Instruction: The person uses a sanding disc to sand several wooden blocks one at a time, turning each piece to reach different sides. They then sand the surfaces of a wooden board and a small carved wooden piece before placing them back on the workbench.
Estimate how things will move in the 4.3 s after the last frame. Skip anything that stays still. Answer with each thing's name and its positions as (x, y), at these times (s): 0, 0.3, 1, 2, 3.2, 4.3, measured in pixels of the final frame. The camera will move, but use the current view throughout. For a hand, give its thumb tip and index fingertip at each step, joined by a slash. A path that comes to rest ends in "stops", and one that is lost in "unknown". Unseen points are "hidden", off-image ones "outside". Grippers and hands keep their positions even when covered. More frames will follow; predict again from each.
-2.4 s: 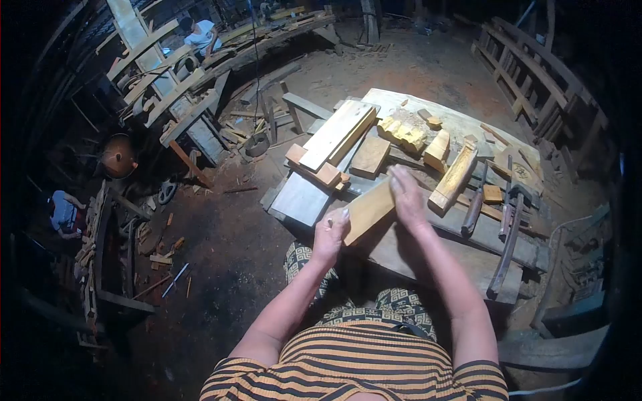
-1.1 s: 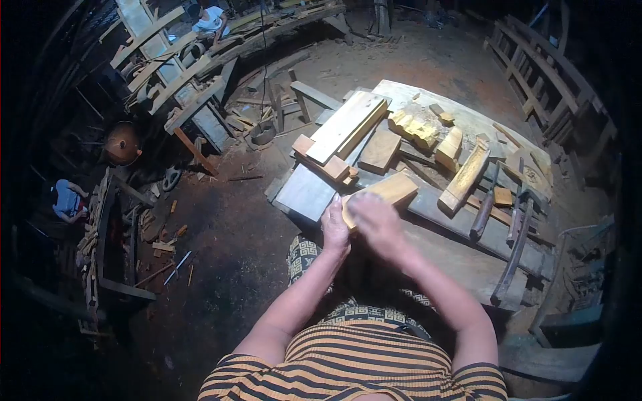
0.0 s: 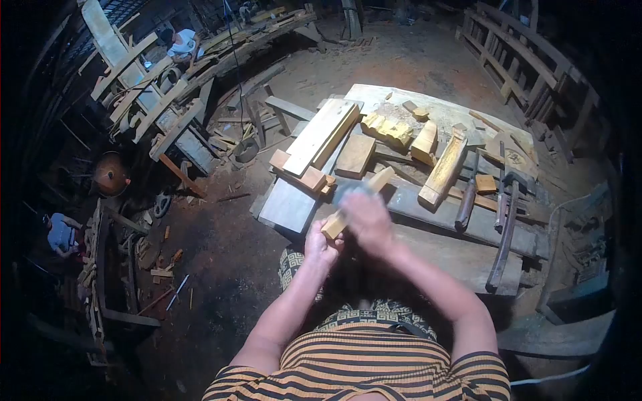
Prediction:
gray sanding disc: (350, 194) (381, 186) (371, 178) (387, 173) (384, 178) (394, 179)
left hand: (323, 219)/(332, 217) (325, 218)/(334, 212) (316, 213)/(332, 212) (326, 224)/(334, 223) (334, 217)/(333, 215) (353, 232)/(354, 209)
right hand: (349, 218)/(346, 200) (375, 196)/(375, 184) (362, 185)/(364, 175) (383, 192)/(379, 173) (375, 190)/(376, 177) (389, 181)/(385, 171)

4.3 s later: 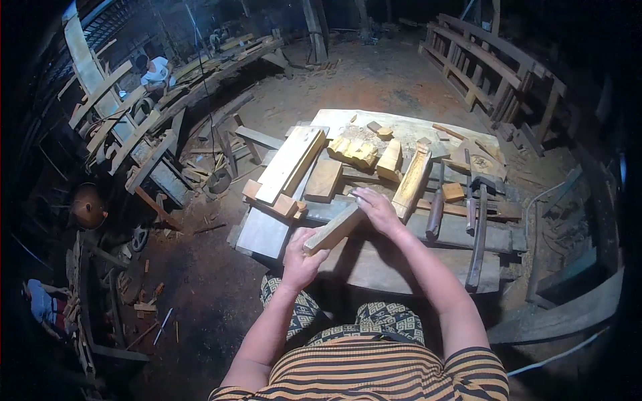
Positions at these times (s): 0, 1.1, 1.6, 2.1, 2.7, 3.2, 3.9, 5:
rectangular wooden block: (339, 226) (324, 242) (332, 238) (330, 243) (332, 245) (337, 246) (334, 248) (332, 251)
gray sanding disc: (361, 198) (348, 212) (324, 236) (339, 216) (369, 232) (368, 232) (368, 233) (347, 211)
left hand: (326, 252)/(325, 231) (316, 268)/(289, 230) (324, 275)/(303, 246) (323, 273)/(302, 247) (319, 268)/(303, 247) (321, 266)/(310, 257) (319, 266)/(309, 259) (305, 262)/(307, 260)
right hand: (356, 202)/(352, 192) (347, 223)/(346, 211) (323, 253)/(317, 240) (336, 233)/(333, 220) (369, 250)/(366, 234) (371, 250)/(366, 235) (371, 250)/(367, 234) (347, 225)/(343, 209)

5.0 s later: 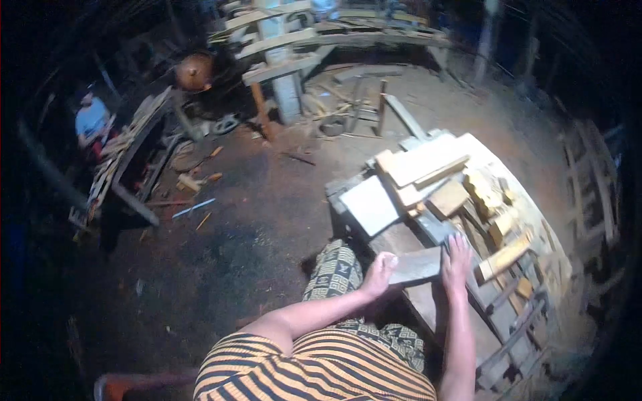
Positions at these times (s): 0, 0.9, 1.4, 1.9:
gray sanding disc: (452, 242) (425, 261) (422, 272) (427, 255)
right hand: (444, 252)/(451, 237) (422, 276)/(419, 256) (420, 290)/(419, 270) (423, 271)/(424, 254)

